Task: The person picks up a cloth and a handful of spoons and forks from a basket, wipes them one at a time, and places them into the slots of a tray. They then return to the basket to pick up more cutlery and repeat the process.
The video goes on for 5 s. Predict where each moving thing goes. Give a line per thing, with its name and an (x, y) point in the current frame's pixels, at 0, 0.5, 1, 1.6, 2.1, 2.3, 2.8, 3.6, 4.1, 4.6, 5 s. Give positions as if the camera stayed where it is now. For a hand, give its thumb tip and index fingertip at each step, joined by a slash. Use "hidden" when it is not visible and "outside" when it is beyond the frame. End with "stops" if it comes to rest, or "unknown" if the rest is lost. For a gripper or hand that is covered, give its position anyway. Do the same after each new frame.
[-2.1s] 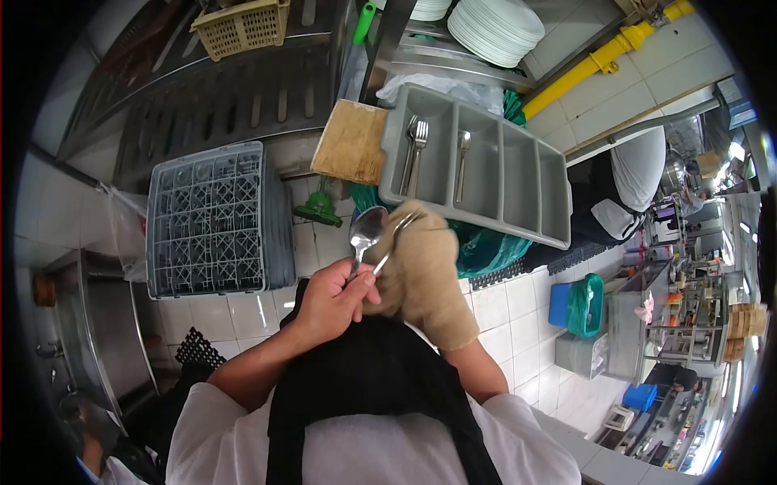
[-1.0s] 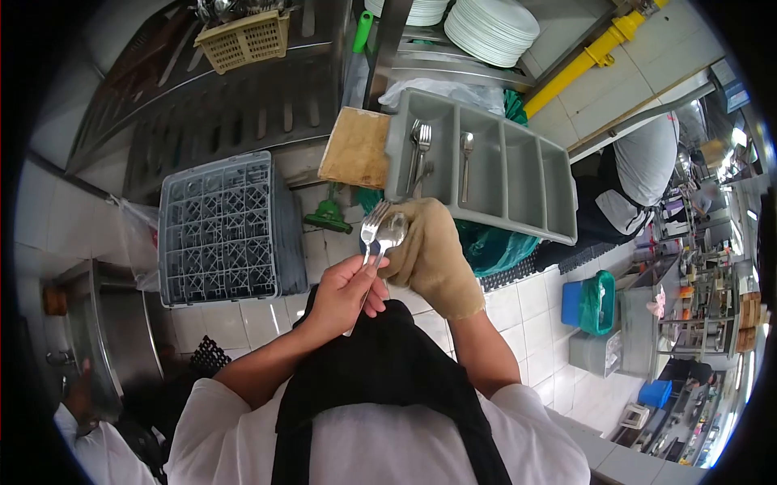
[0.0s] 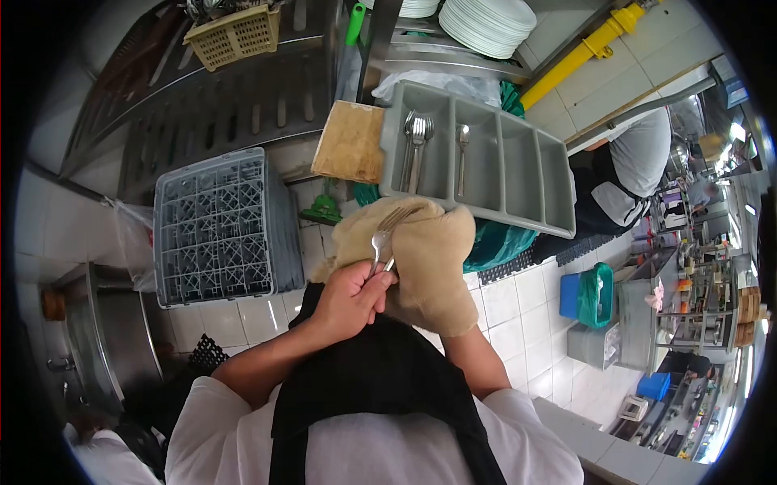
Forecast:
beige cloth: (419, 257) (430, 274) (455, 277) (464, 257) (459, 258) (457, 261) (458, 267) (469, 260) (523, 244) (488, 197) (456, 174)
metal spoon: (391, 261) (399, 243) (449, 213) (458, 176) (464, 151) stops
metal fork: (378, 249) (376, 249) (394, 256) (405, 249) (408, 271) (414, 265) (433, 259) (428, 179) (435, 141) hidden hidden
left hand: (386, 273)/(391, 285) (386, 272)/(392, 282) (407, 280)/(406, 297) (397, 269)/(411, 277) (404, 285)/(408, 302) (399, 291)/(402, 308) (403, 308)/(406, 315) (402, 287)/(394, 276) (344, 221)/(328, 197) (214, 30)/(183, 17) outside
right hand: (407, 245)/(414, 241) (414, 255)/(415, 239) (427, 252)/(431, 250) (428, 255)/(433, 246) (425, 247)/(438, 244) (424, 252)/(434, 255) (428, 281)/(435, 272) (429, 241)/(438, 207) (496, 217)/(509, 214) (491, 159)/(484, 174) (460, 131)/(452, 143)

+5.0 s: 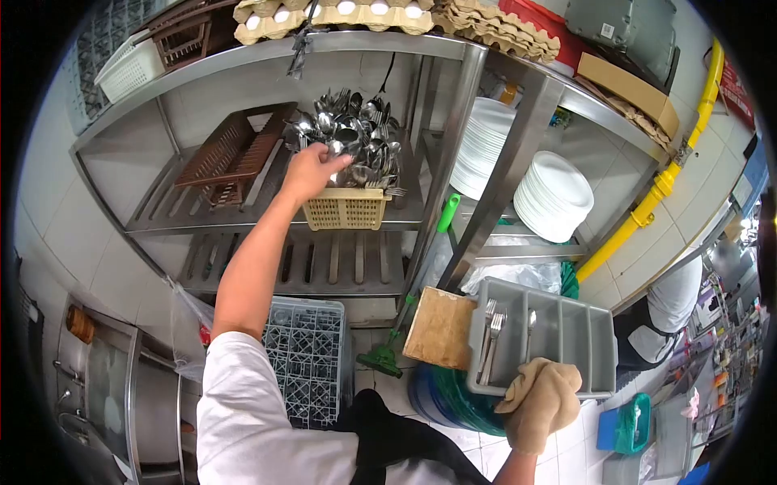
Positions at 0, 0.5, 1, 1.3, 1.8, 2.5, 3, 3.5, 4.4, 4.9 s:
bunch of spoons and forks: hidden (335, 160) (340, 156) (342, 156) (338, 157) (332, 158) (322, 150) (323, 141) (255, 149) (289, 151)
left hand: (351, 163)/(329, 159) (348, 182)/(329, 176) (346, 180)/(336, 172) (348, 183)/(340, 176) (346, 185)/(344, 173) (344, 194)/(348, 180) (332, 177)/(330, 169) (341, 161)/(341, 162) (249, 129)/(258, 126) (303, 147)/(299, 155)
right hand: (548, 369)/(541, 375) (548, 359)/(539, 363) (546, 360)/(536, 363) (546, 364)/(533, 366) (548, 363)/(538, 362) (548, 358)/(546, 357) (549, 364)/(549, 361) (555, 360)/(549, 362) (547, 365)/(538, 364) (562, 366)/(552, 359)

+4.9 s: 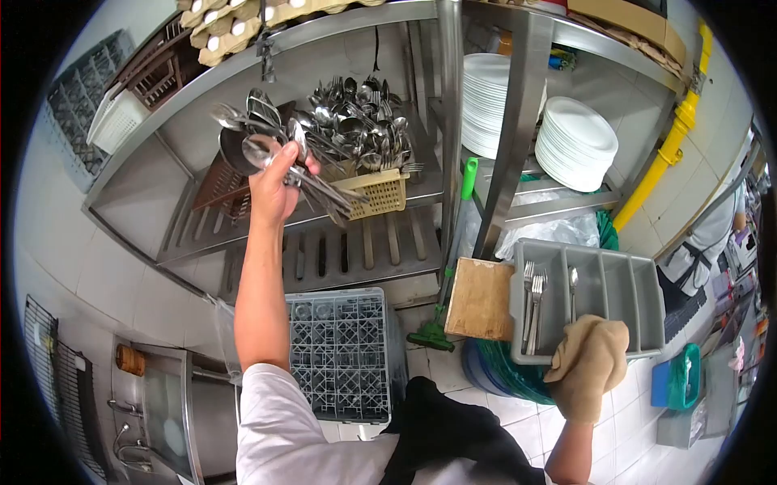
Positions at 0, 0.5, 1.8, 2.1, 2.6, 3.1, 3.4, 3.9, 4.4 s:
beige cloth: (588, 363) (535, 345) (591, 450) (574, 459) (598, 444) (572, 466) (553, 468) (543, 461) (576, 426)
bunch of spoons and forks: (279, 154) (459, 336) (525, 428) (495, 425) (456, 450) (445, 444) (467, 452) stops
left hand: (292, 147)/(291, 156) (474, 374)/(484, 355) (548, 434)/(538, 425) (510, 435)/(512, 429) (471, 453)/(475, 455) (467, 454)/(471, 450) (491, 462)/(480, 464) (499, 464)/(497, 458) (497, 463)/(490, 461)
right hand: (605, 332)/(595, 325) (512, 344)/(518, 329) (576, 435)/(582, 429) (563, 442)/(566, 444) (552, 458)/(554, 446) (544, 456)/(550, 450) (532, 455)/(530, 452) (514, 445)/(523, 448) (547, 422)/(549, 419)

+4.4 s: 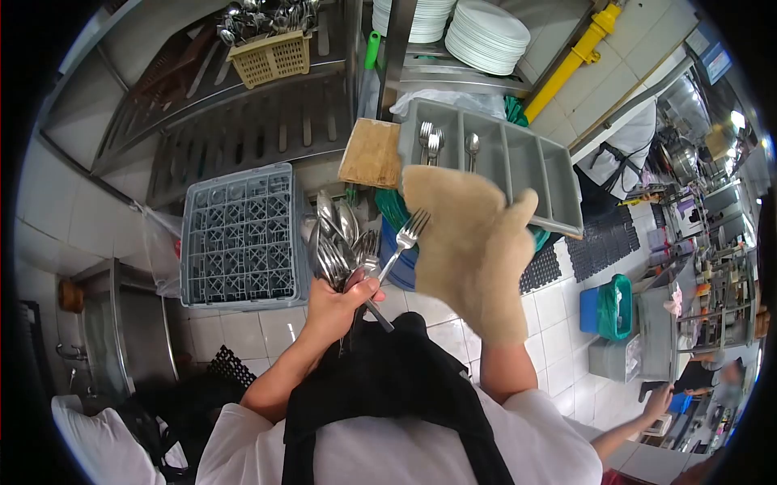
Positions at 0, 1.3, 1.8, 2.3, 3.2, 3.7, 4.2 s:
beige cloth: (471, 249) (439, 291) (443, 274) (441, 267) (451, 250) (446, 274) (433, 291)
bunch of spoons and forks: (342, 257) (365, 251) (366, 251) (363, 252) (373, 251) (378, 254) (369, 247)
metal fork: (399, 247) (439, 206) (432, 167) hidden hidden hidden hidden
metal fork: hidden hidden hidden (401, 274) (410, 254) (420, 245) (435, 208)
left hand: (376, 280)/(369, 280) (401, 269)/(401, 269) (396, 275)/(395, 277) (395, 276)/(394, 278) (398, 279)/(397, 277) (405, 282)/(404, 284) (398, 271)/(395, 276)
right hand: (434, 240)/(435, 234) (410, 276)/(416, 249) (414, 253)/(415, 244) (423, 237)/(423, 229) (459, 212)/(468, 205) (408, 251)/(418, 234) (393, 260)/(402, 244)

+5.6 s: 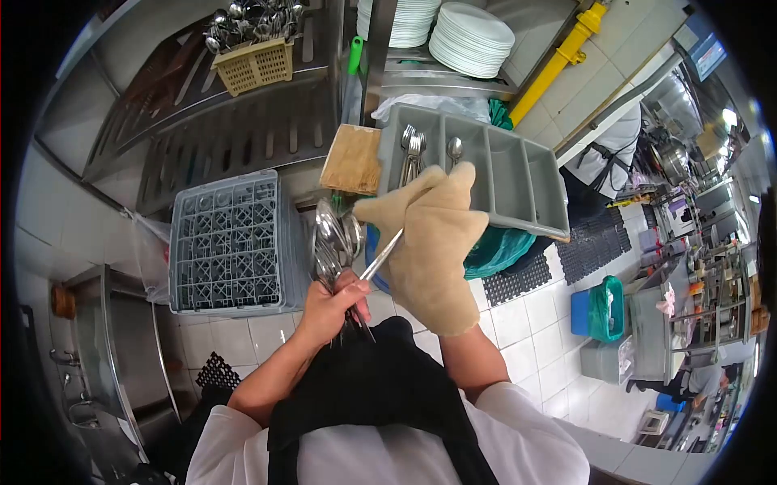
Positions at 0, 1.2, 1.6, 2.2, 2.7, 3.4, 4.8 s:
beige cloth: (431, 246) (461, 250) (461, 257) (398, 316) (402, 295) (439, 266) (440, 243)
bunch of spoons and forks: (335, 257) (319, 251) (307, 265) (278, 232) (333, 258) (320, 258) (357, 253)
metal spoon: (384, 253) (466, 175) (449, 165) stops
left hand: (363, 280)/(361, 294) (337, 262)/(345, 262) (315, 255)/(322, 255) (279, 218)/(284, 217) (350, 260)/(354, 263) (332, 253)/(339, 264) (383, 277)/(380, 282)
right hand: (414, 221)/(425, 212) (427, 284)/(441, 282) (425, 301)/(431, 299) (380, 305)/(382, 304) (384, 274)/(387, 280) (370, 269)/(367, 261) (406, 236)/(413, 212)

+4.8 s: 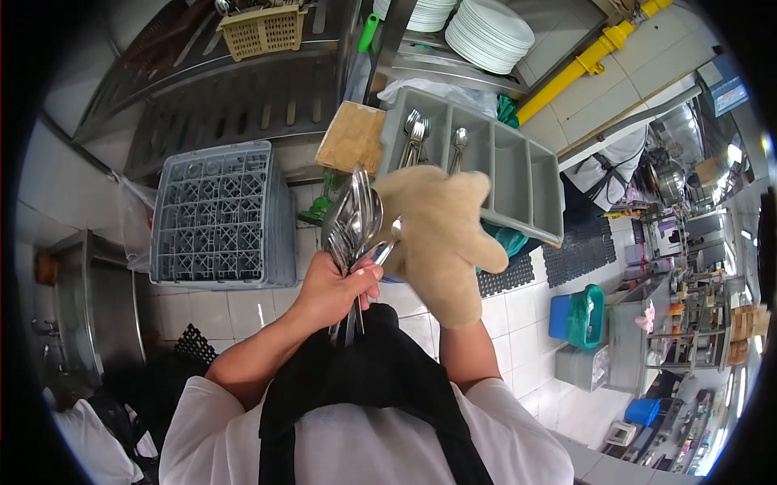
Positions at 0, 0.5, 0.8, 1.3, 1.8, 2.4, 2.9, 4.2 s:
beige cloth: (439, 236) (423, 260) (444, 253) (408, 278) (407, 271) (414, 265) (432, 265) (457, 279)
bunch of spoons and forks: (352, 239) (360, 244) (360, 248) (335, 239) (337, 247) (348, 244) stops
metal fork: (388, 245) (393, 254) (413, 236) (408, 185) (415, 149) stops
metal spoon: hidden hidden hidden hidden hidden (376, 264) (388, 233) (474, 193)
left hand: (378, 267)/(374, 271) (383, 274)/(381, 272) (383, 280)/(382, 283) (364, 255)/(364, 257) (359, 265)/(364, 267) (374, 269)/(371, 275) (369, 265)/(366, 273) (371, 262)/(372, 272)
right hand: (404, 225)/(415, 201) (386, 251)/(399, 220) (405, 235)/(413, 226) (373, 275)/(372, 265) (375, 248)/(384, 228) (402, 244)/(412, 212) (423, 226)/(435, 219) (408, 262)/(419, 255)

